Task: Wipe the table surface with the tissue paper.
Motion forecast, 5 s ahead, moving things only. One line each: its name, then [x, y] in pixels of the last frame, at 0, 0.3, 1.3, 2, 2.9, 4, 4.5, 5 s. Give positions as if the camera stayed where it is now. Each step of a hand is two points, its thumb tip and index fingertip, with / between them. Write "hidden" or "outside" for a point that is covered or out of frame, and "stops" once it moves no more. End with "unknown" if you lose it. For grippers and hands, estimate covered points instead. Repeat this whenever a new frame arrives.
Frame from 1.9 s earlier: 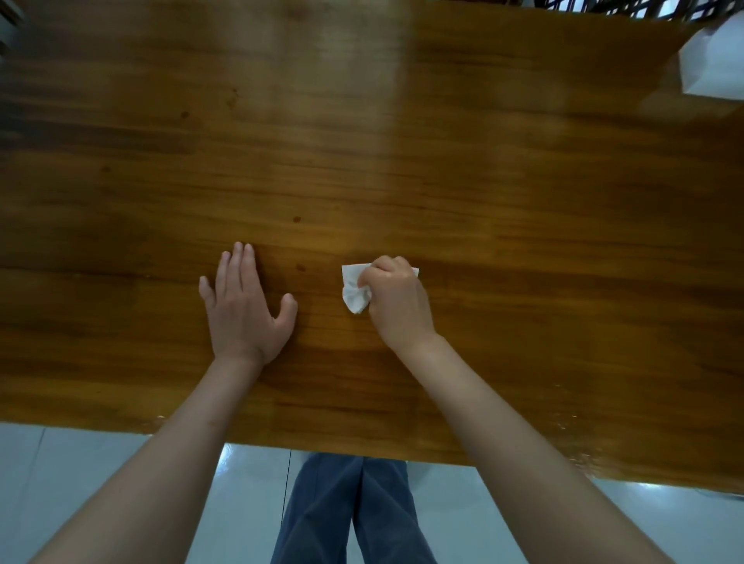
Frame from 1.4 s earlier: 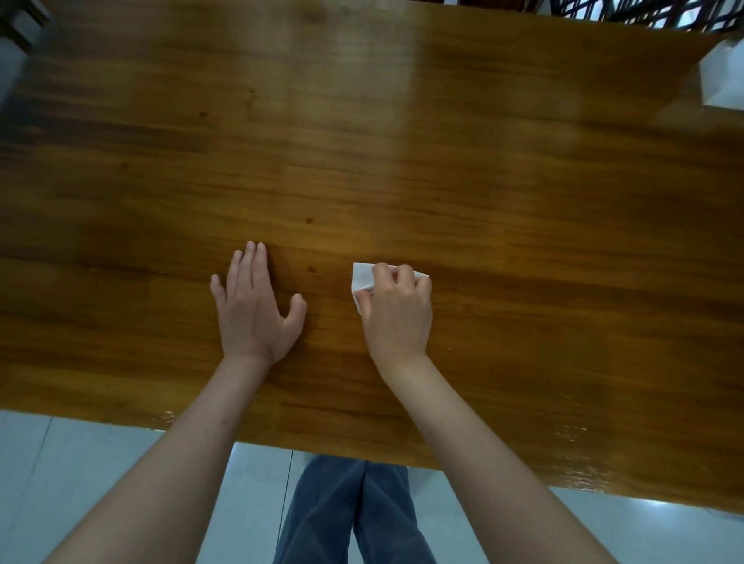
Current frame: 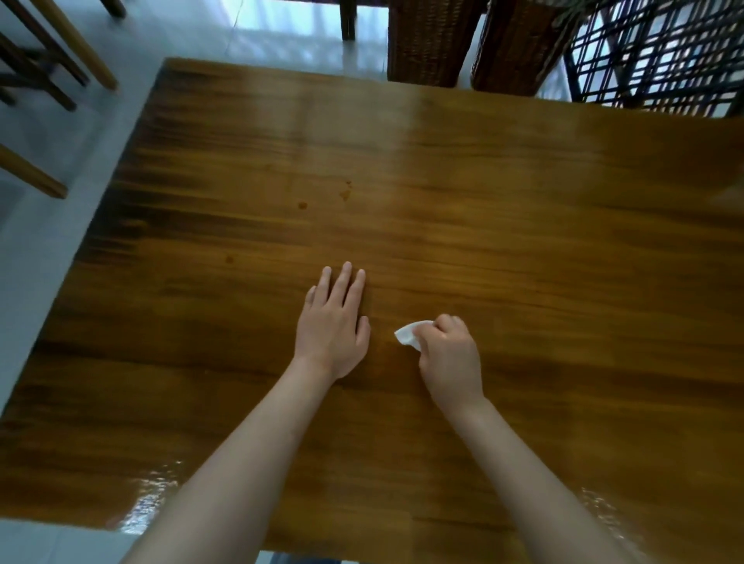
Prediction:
crumpled white tissue: [412, 334] [403, 302] [273, 155] [280, 163] [345, 170] [345, 141] [289, 196] [241, 251]
left hand: [367, 310]/[359, 267] [330, 281]/[319, 242] [228, 174]/[225, 146] [226, 174]/[224, 146] [225, 174]/[224, 145] [224, 175]/[223, 146] [216, 185]/[220, 158] [199, 302]/[192, 270]
right hand: [428, 338]/[420, 339] [418, 303]/[411, 304] [291, 148]/[284, 149] [295, 159]/[288, 157] [360, 176]/[357, 166] [356, 145]/[356, 133] [304, 199]/[299, 190] [250, 253]/[245, 248]

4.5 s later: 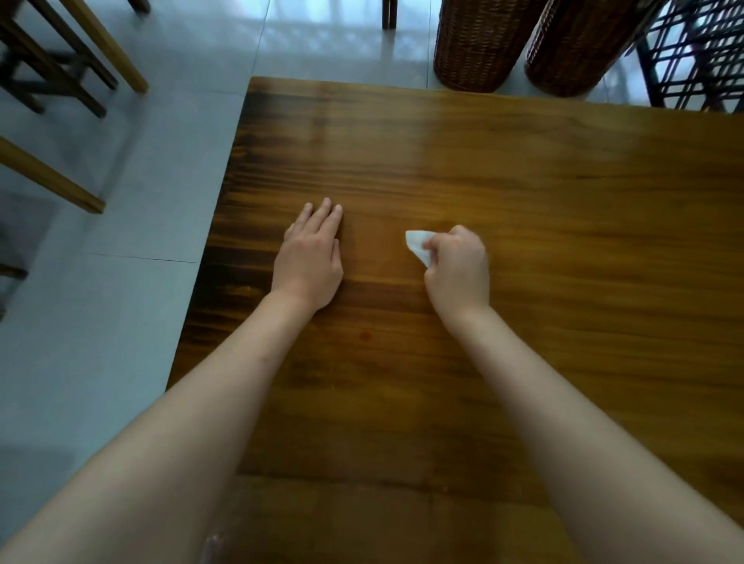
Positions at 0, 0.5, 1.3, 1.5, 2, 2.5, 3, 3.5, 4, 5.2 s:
crumpled white tissue: [420, 244] [373, 316] [356, 329] [360, 347] [318, 390] [266, 358] [248, 389] [251, 403] [279, 439] [446, 425]
left hand: [335, 234]/[336, 200] [336, 387]/[318, 341] [334, 384]/[317, 336] [330, 389]/[311, 340] [226, 466]/[204, 407] [234, 464]/[215, 404] [224, 463]/[212, 404] [225, 457]/[212, 403] [227, 456]/[213, 403] [329, 505]/[325, 442]
right hand: [442, 249]/[429, 235] [385, 319]/[375, 312] [365, 333]/[354, 316] [368, 354]/[357, 336] [334, 387]/[328, 370] [277, 357]/[279, 339] [263, 392]/[249, 381] [244, 391]/[267, 378] [279, 438]/[273, 427] [468, 450]/[444, 427]

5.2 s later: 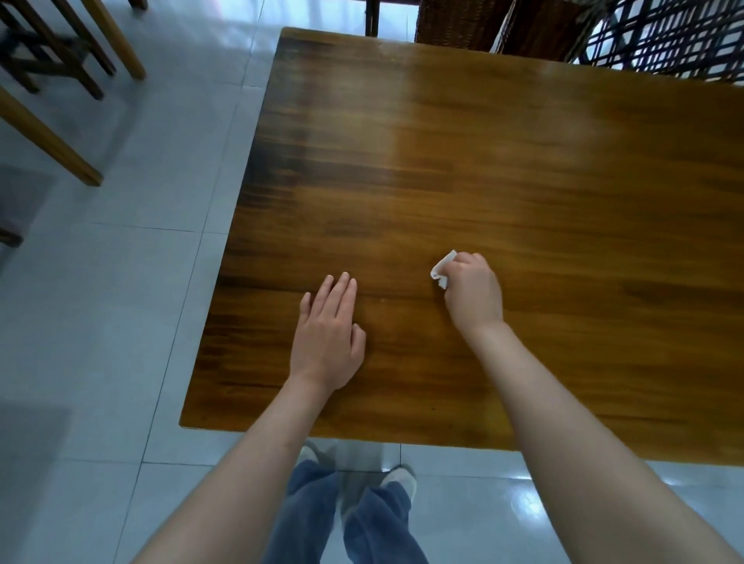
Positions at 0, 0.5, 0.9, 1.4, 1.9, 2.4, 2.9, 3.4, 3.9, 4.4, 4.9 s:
crumpled white tissue: [443, 267] [465, 291] [437, 317] [488, 300] [435, 337] [490, 314] outside outside outside outside outside
left hand: [360, 318]/[353, 279] [358, 318]/[353, 279] [358, 318]/[352, 280] [358, 317]/[353, 279] [363, 327]/[364, 286] [378, 294]/[384, 230] [717, 364]/[713, 283] outside outside outside outside
right hand: [460, 281]/[441, 272] [480, 305]/[462, 292] [453, 341]/[436, 331] [504, 310]/[488, 297] [445, 342]/[426, 326] [513, 335]/[485, 302] outside outside outside outside outside

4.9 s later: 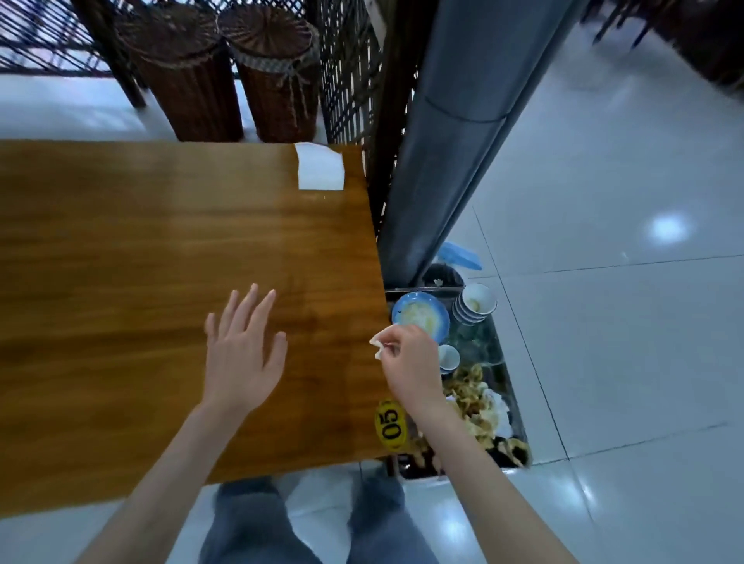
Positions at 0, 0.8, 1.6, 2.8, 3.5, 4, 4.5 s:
crumpled white tissue: [380, 343] [355, 358] [327, 319] [344, 358] [332, 378] [350, 367] [402, 350]
left hand: [282, 324]/[272, 288] [285, 360]/[268, 329] [258, 347]/[256, 319] [257, 348]/[257, 320] [258, 347]/[258, 321] [273, 343]/[275, 311] [357, 345]/[355, 305]
right hand: [388, 343]/[375, 342] [368, 351]/[357, 352] [322, 305]/[317, 304] [337, 351]/[328, 349] [319, 376]/[312, 366] [342, 360]/[336, 360] [422, 355]/[417, 356]

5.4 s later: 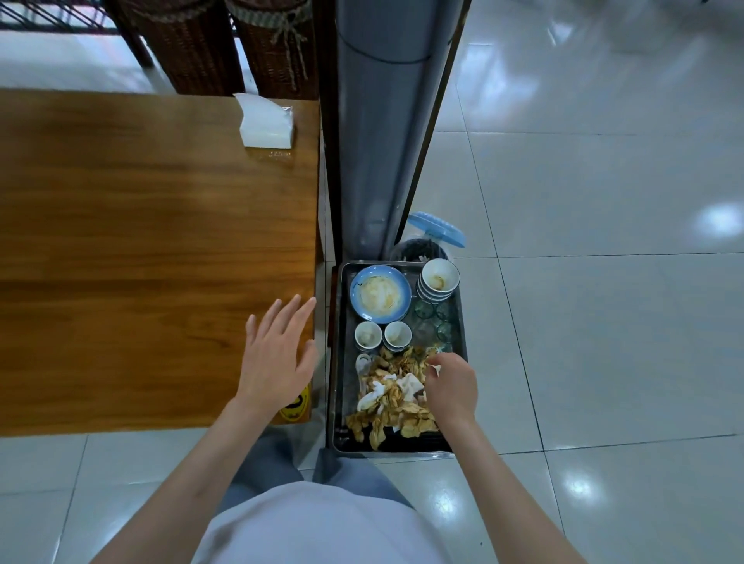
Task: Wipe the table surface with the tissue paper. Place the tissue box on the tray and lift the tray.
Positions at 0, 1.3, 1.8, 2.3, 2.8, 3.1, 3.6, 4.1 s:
white tissue pack: [266, 123] [266, 123] [263, 127] [288, 180] [381, 257] [383, 278] [383, 289] [382, 293]
left hand: [313, 333]/[312, 295] [236, 144]/[225, 107] [246, 141]/[245, 126] [274, 196]/[269, 169] [367, 271]/[362, 248] [366, 290]/[360, 268] [372, 302]/[363, 281] [375, 308]/[361, 287]
right hand: [432, 365]/[427, 360] [278, 144]/[286, 133] [278, 145]/[284, 136] [306, 200]/[309, 192] [396, 276]/[397, 267] [399, 297]/[396, 288] [402, 306]/[396, 304] [403, 292]/[399, 287]

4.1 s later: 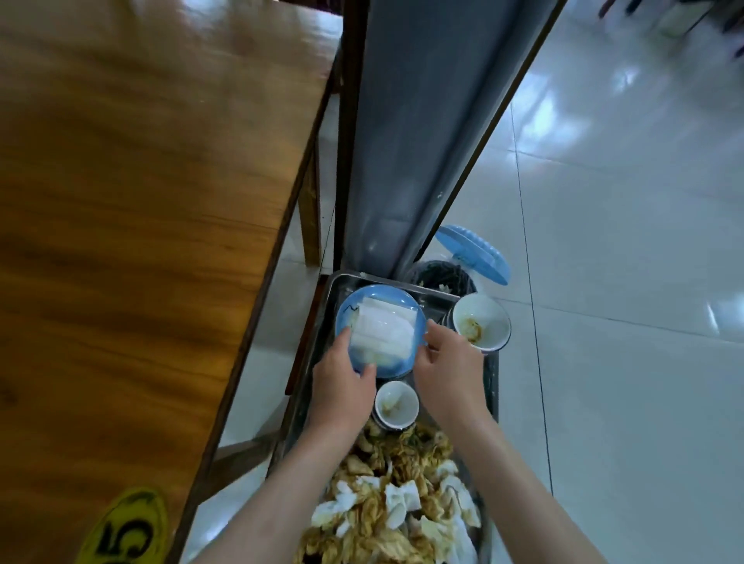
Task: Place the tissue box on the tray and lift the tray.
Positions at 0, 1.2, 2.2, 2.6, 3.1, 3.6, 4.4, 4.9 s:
crumpled white tissue: [401, 501] [401, 501] [401, 501] [401, 501] [401, 501] [401, 501] [415, 511] [437, 529]
white tissue pack: [382, 331] [382, 331] [382, 331] [382, 331] [382, 331] [382, 331] [404, 333] [419, 327]
metal tray of dishes and scraps: [395, 430] [395, 430] [405, 419] [400, 422] [399, 426] [400, 426] [408, 434] [417, 442]
left hand: [369, 358]/[352, 317] [386, 489]/[312, 481] [350, 561]/outside outside outside outside outside outside
right hand: [422, 342]/[416, 331] [417, 378]/[391, 322] [376, 288]/[376, 283] [399, 286]/[396, 286] [396, 283]/[413, 286] [401, 287]/[421, 285] [414, 293]/[429, 288] [430, 284]/[446, 278]

